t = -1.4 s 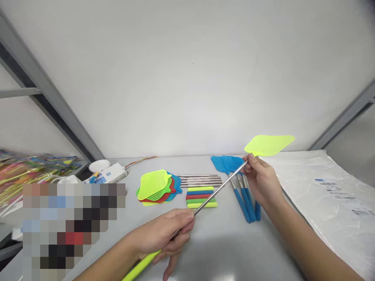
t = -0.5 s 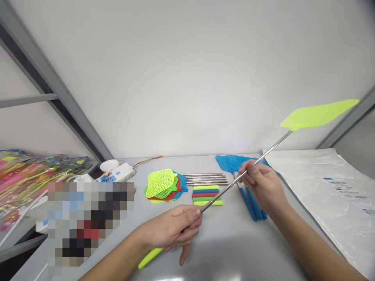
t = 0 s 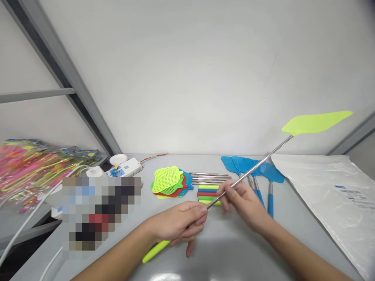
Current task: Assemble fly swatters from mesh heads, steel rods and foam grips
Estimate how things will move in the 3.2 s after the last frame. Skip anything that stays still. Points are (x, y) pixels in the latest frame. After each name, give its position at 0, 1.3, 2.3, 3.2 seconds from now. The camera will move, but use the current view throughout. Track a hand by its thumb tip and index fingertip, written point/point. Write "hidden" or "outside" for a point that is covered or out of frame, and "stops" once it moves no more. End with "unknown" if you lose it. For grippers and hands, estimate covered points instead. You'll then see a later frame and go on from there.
lime green telescopic fly swatter: (244, 176) (264, 166) (271, 169) (289, 190)
left hand: (205, 206)/(196, 225) (203, 204)/(191, 225) (199, 206)/(188, 221) (173, 165)/(166, 177)
right hand: (230, 180)/(222, 188) (246, 172)/(237, 182) (246, 179)/(237, 184) (244, 176)/(231, 176)

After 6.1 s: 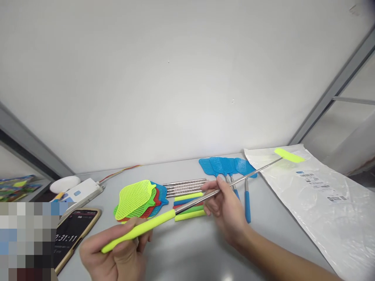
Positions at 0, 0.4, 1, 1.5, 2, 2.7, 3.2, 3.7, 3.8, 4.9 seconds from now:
lime green telescopic fly swatter: hidden (202, 202) hidden (203, 210) hidden (205, 208) hidden hidden hidden (227, 200)
left hand: (134, 237)/(129, 231) (142, 252)/(137, 243) (116, 235)/(109, 225) (159, 256)/(156, 246) (110, 231)/(112, 221) (131, 235)/(133, 226) (132, 238)/(126, 229) (131, 245)/(132, 231) (134, 236)/(131, 228) (176, 227)/(182, 213)
right hand: (219, 176)/(203, 185) (208, 191)/(184, 193) (230, 167)/(221, 170) (206, 188)/(182, 194) (233, 167)/(214, 169) (216, 181)/(186, 189) (224, 175)/(204, 173) (219, 186)/(192, 186) (221, 180)/(201, 181) (191, 205)/(187, 215)

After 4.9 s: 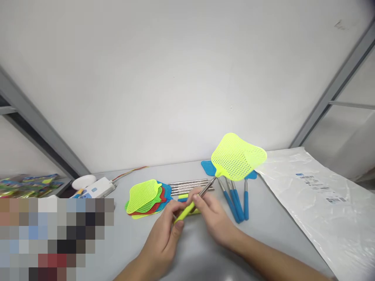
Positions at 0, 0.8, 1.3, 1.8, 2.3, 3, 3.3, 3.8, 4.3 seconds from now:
lime green telescopic fly swatter: (212, 181) (115, 251) (230, 179) (235, 180) (232, 185) (203, 195) stops
telescopic steel rod: (189, 181) (189, 181) (189, 181) (189, 181) (189, 181) (189, 181) (186, 183) (200, 164) (225, 181)
lime green foam grip: (196, 212) (196, 212) (196, 212) (196, 212) (196, 212) (196, 212) (196, 212) (196, 212) (192, 222)
left hand: (180, 218)/(185, 207) (133, 194)/(145, 180) (154, 201)/(156, 179) (176, 230)/(184, 208) (178, 233)/(188, 221) (180, 225)/(182, 226) (179, 222)/(177, 223) (182, 225)/(182, 226) (185, 232)/(179, 228)
right hand: (193, 198)/(189, 207) (180, 230)/(177, 242) (245, 201)/(243, 187) (247, 192)/(242, 186) (243, 191)/(240, 190) (186, 183)/(188, 186) (185, 183)/(185, 184) (189, 162)/(187, 160) (217, 180)/(214, 179)

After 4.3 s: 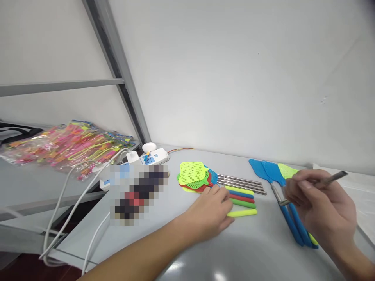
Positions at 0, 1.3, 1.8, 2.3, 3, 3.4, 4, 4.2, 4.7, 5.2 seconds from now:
telescopic steel rod: (313, 187) (255, 170) (256, 171) (249, 170) (244, 169) (247, 172) (233, 185) (229, 184) (234, 190) (233, 189)
lime green foam grip: (240, 213) (224, 211) (224, 209) (225, 211) (225, 210) (225, 212) (225, 212) (225, 211) (223, 212) (224, 208)
left hand: (234, 220)/(227, 213) (239, 216)/(228, 215) (243, 207)/(226, 216) (244, 208)/(226, 216) (244, 207)/(227, 216) (244, 209)/(225, 219) (243, 209)/(241, 219) (242, 207)/(242, 214) (239, 216)/(228, 219) (242, 208)/(237, 216)
right hand: (300, 183)/(297, 180) (248, 156)/(264, 183) (247, 158)/(264, 185) (239, 159)/(256, 182) (234, 162)/(254, 184) (240, 161)/(258, 185) (225, 180)/(229, 199) (227, 183)/(219, 176) (231, 161)/(238, 192) (244, 160)/(234, 185)

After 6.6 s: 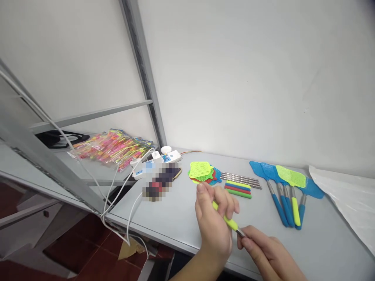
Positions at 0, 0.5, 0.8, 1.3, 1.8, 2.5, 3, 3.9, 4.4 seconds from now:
telescopic steel rod: (241, 233) (234, 201) (217, 201) (202, 199) (216, 196) (205, 193) (200, 196) (234, 201) (237, 206)
lime green foam grip: (224, 216) (218, 194) (192, 196) hidden hidden (191, 218) (199, 221) (224, 234) (221, 240)
lime green mesh swatter head: (200, 169) (200, 169) (200, 169) (200, 169) (200, 169) (200, 169) (199, 169) (257, 169) (262, 181)
left hand: (198, 184)/(217, 208) (214, 182)/(216, 186) (214, 199)/(209, 202) (198, 198)/(193, 207) (214, 197)/(208, 207) (207, 190)/(210, 198) (199, 189)/(202, 195) (236, 194)/(241, 204) (240, 204)/(242, 212)

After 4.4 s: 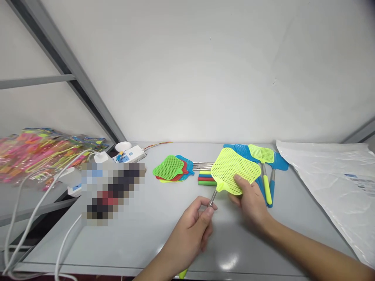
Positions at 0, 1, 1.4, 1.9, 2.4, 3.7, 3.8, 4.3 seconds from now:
telescopic steel rod: (209, 208) (204, 200) (212, 183) (208, 180) (208, 186) (233, 183) (238, 180) (233, 176)
lime green foam grip: (189, 261) (180, 235) (189, 210) (187, 214) (184, 217) (194, 226) (197, 224) (191, 221)
lime green mesh swatter head: (234, 171) (238, 158) (248, 141) (235, 153) (238, 154) (276, 139) (285, 136) (280, 133)
left hand: (211, 206)/(214, 212) (213, 187)/(221, 202) (219, 170)/(223, 183) (215, 179)/(212, 189) (217, 174)/(217, 189) (227, 188)/(226, 204) (229, 190)/(227, 205) (224, 183)/(224, 200)
right hand: (232, 174)/(234, 184) (236, 162)/(241, 180) (243, 148)/(257, 174) (231, 159)/(245, 183) (235, 160)/(248, 187) (255, 150)/(261, 165) (265, 145)/(269, 161) (237, 162)/(231, 182)

